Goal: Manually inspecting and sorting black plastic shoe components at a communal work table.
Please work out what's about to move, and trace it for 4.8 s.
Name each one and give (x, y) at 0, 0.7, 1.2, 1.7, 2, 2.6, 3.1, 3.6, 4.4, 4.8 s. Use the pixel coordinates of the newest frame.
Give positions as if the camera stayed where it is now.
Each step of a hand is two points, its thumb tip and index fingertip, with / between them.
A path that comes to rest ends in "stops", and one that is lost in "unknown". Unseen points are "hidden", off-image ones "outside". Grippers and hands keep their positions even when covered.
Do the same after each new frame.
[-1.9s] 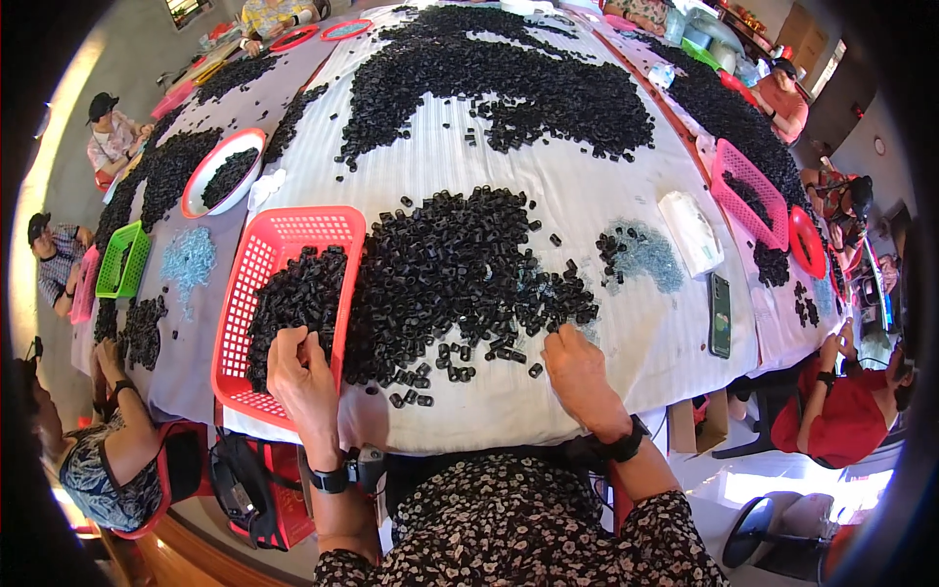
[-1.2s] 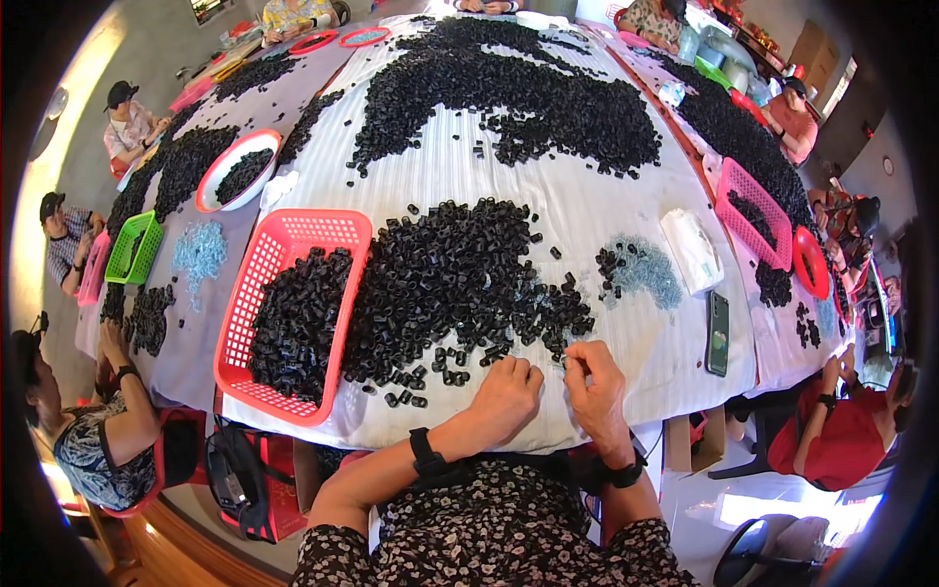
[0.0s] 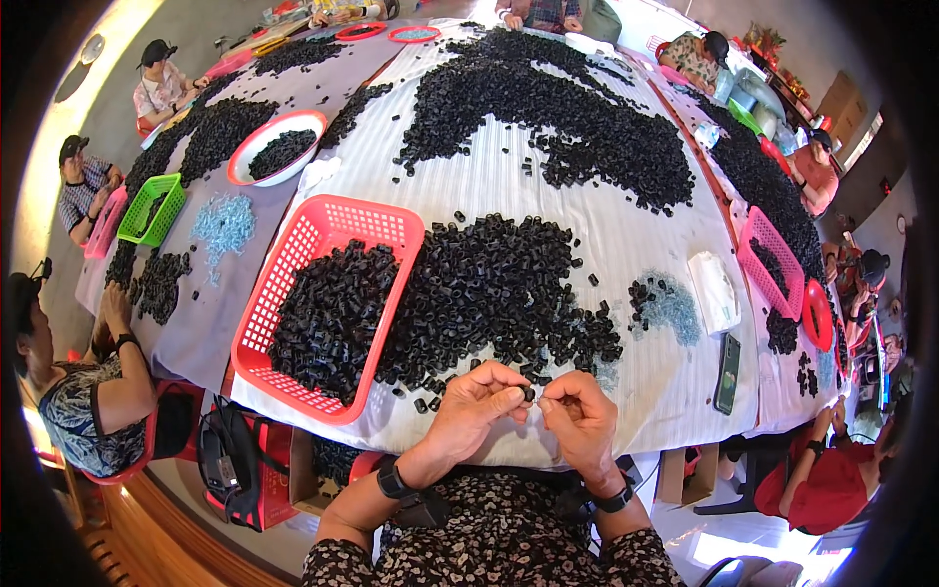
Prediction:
small black plastic piece: (527, 393) (547, 441) (547, 454) (547, 482) (548, 463) (526, 401) (531, 409) hidden hidden hidden
left hand: (516, 391)/(522, 383) (542, 447)/(542, 442) (542, 458)/(546, 454) (533, 486)/(546, 478) (535, 468)/(547, 459) (520, 405)/(522, 399) (527, 414)/(525, 412) (517, 412)/(515, 413) (433, 351)/(428, 351) (331, 321)/(328, 316)
right hand: (545, 401)/(549, 395) (555, 446)/(561, 438) (553, 461)/(563, 452) (526, 384)/(524, 378) (527, 382)/(526, 379) (551, 403)/(549, 390) (544, 412)/(541, 398) (521, 425)/(524, 395) (586, 391)/(587, 386) (577, 389)/(581, 389)

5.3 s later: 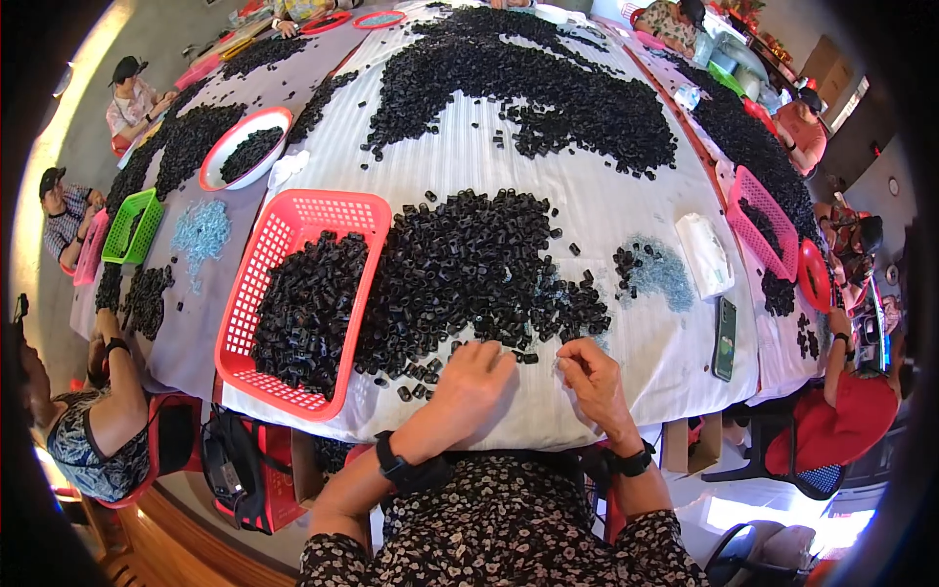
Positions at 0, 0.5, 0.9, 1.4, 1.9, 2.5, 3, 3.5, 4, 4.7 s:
small black plastic piece: hidden hidden hidden hidden hidden (504, 366) (511, 384) (497, 389) (487, 389) (499, 376)
clear bluish elastic band: (560, 361) (554, 369) (549, 374) (578, 363) (571, 366) (534, 364) (519, 385) (504, 390) hidden hidden
left hand: (497, 375)/(505, 358) (542, 375)/(543, 361) (544, 373)/(540, 382) (537, 385)/(528, 378) (510, 363)/(514, 352) (494, 364)/(507, 358) (503, 380)/(517, 376) (491, 394)/(496, 384) (482, 394)/(487, 386) (491, 381)/(497, 371)
right hand: (565, 362)/(564, 358) (562, 369)/(562, 362) (558, 377)/(558, 370) (581, 368)/(584, 365) (571, 370)/(574, 367) (542, 370)/(544, 363) (528, 388)/(528, 383) (514, 392)/(514, 388) (590, 350)/(591, 348) (583, 347)/(583, 342)

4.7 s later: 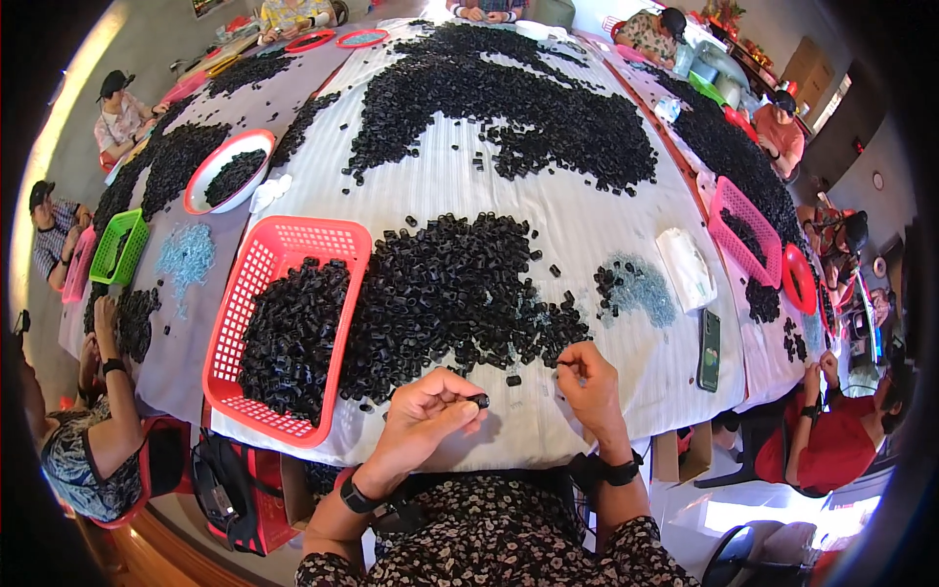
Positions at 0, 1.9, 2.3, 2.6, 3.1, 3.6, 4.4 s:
small black plastic piece: (480, 401) (496, 409) (499, 413) hidden hidden hidden hidden
small black plastic piece: (562, 364) (506, 406) (503, 413) hidden hidden hidden hidden
left hand: (472, 406)/(478, 396) (490, 414)/(496, 405) (494, 419)/(494, 414) (492, 415)/(491, 414) (487, 414)/(484, 416) (324, 341)/(320, 341) (505, 391)/(511, 384)
right hand: (564, 367)/(564, 362) (515, 407)/(508, 398) (511, 413)/(502, 403) (499, 428)/(496, 403) (486, 427)/(484, 402) (557, 387)/(562, 381) (560, 361)/(558, 348)

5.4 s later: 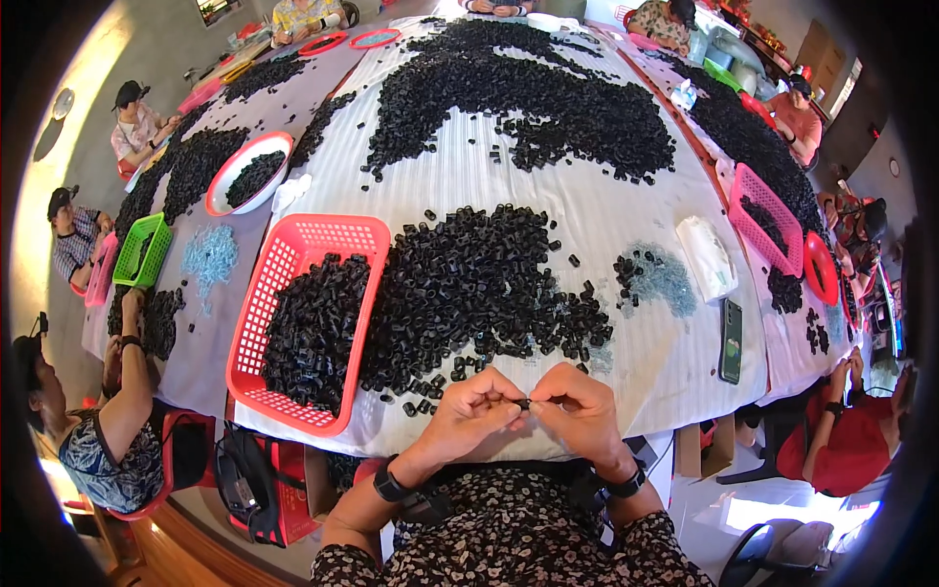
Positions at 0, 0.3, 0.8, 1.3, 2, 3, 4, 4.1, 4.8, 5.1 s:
small black plastic piece: (522, 404) (519, 409) (518, 423) (517, 429) (504, 407) (510, 410) (513, 408) (511, 406) hidden hidden
small black plastic piece: hidden hidden hidden hidden hidden (553, 373) (519, 408) (515, 406) hidden hidden
left hand: (512, 405)/(518, 399) (510, 410)/(515, 402) (508, 419)/(513, 419) (508, 433)/(517, 427) (496, 411)/(500, 406) (502, 412)/(505, 408) (508, 418)/(509, 410) (506, 414)/(508, 407) (502, 409)/(497, 412) (484, 397)/(479, 401)
right hand: (539, 403)/(537, 395) (535, 409)/(533, 399) (529, 422)/(530, 417) (556, 377)/(554, 373) (596, 361)/(588, 358) (555, 376)/(550, 367) (528, 412)/(521, 403) (527, 415)/(519, 403) (504, 425)/(505, 391) (513, 405)/(515, 381)

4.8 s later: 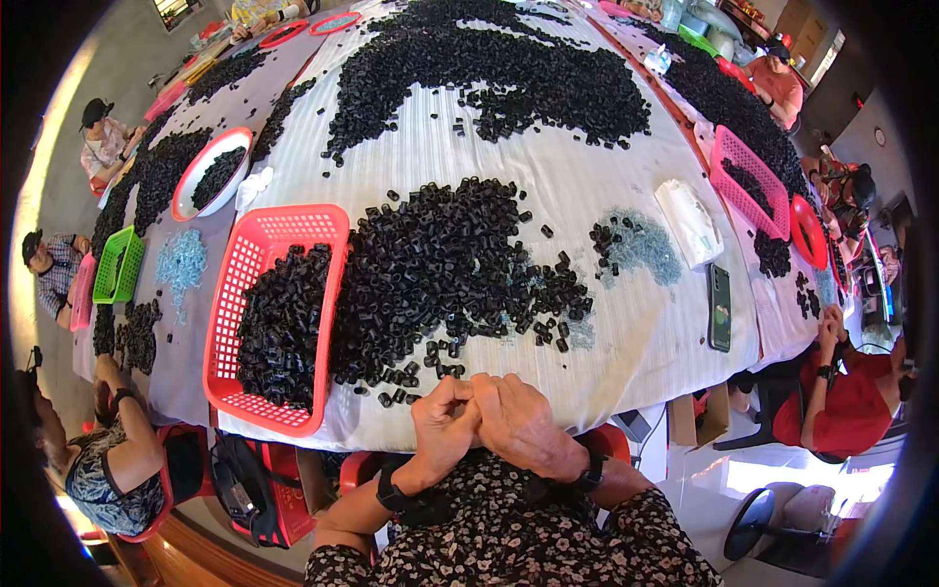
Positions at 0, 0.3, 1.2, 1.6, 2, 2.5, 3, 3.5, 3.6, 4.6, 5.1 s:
small black plastic piece: hidden hidden hidden hidden (450, 367) (478, 393) (469, 384) (464, 383) (466, 383) (483, 401) (483, 396)
left hand: (481, 393)/(476, 398) (460, 383)/(455, 387) (409, 373)/(411, 359) (444, 381)/(447, 366) (446, 375)/(449, 362) (472, 396)/(479, 385) (472, 396)/(469, 381) (472, 391)/(467, 377) (472, 392)/(468, 378) (476, 404)/(477, 400) (475, 399)/(478, 395)
right hand: (483, 410)/(481, 376) (491, 389)/(491, 364) (519, 367)/(519, 359) (524, 351)/(523, 345) (511, 365)/(514, 356) (496, 389)/(495, 382) (498, 388)/(495, 384) (498, 385)/(496, 377) (499, 384)/(498, 376) (495, 404)/(493, 398) (496, 396)/(497, 390)

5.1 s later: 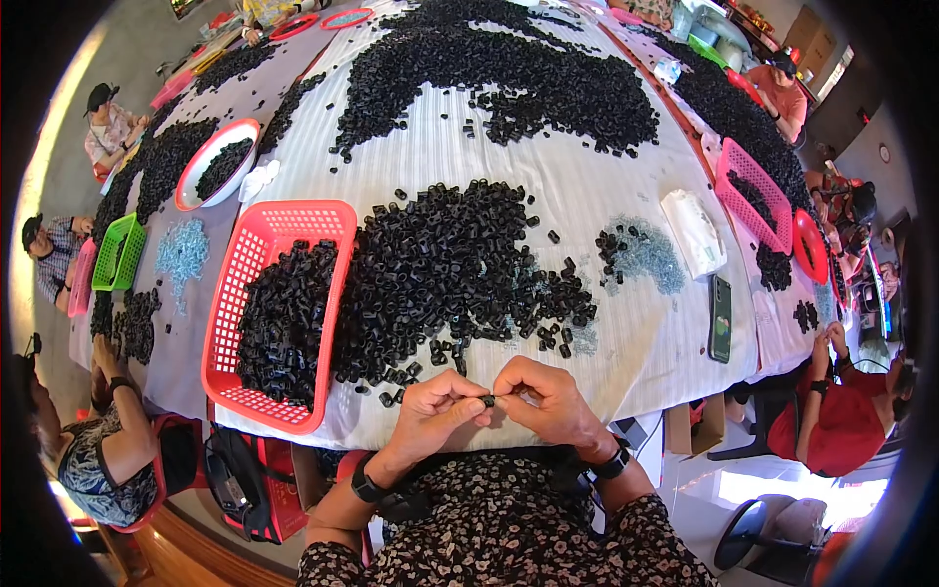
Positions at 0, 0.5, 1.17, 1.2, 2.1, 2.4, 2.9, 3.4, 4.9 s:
right hand: (500, 399)/(501, 394) (500, 397)/(508, 398) (506, 397)/(509, 394) (507, 398)/(509, 394) (503, 414)/(507, 409) (502, 412)/(509, 408) (572, 326)/(569, 318) (561, 331)/(564, 323) (485, 407)/(486, 384)

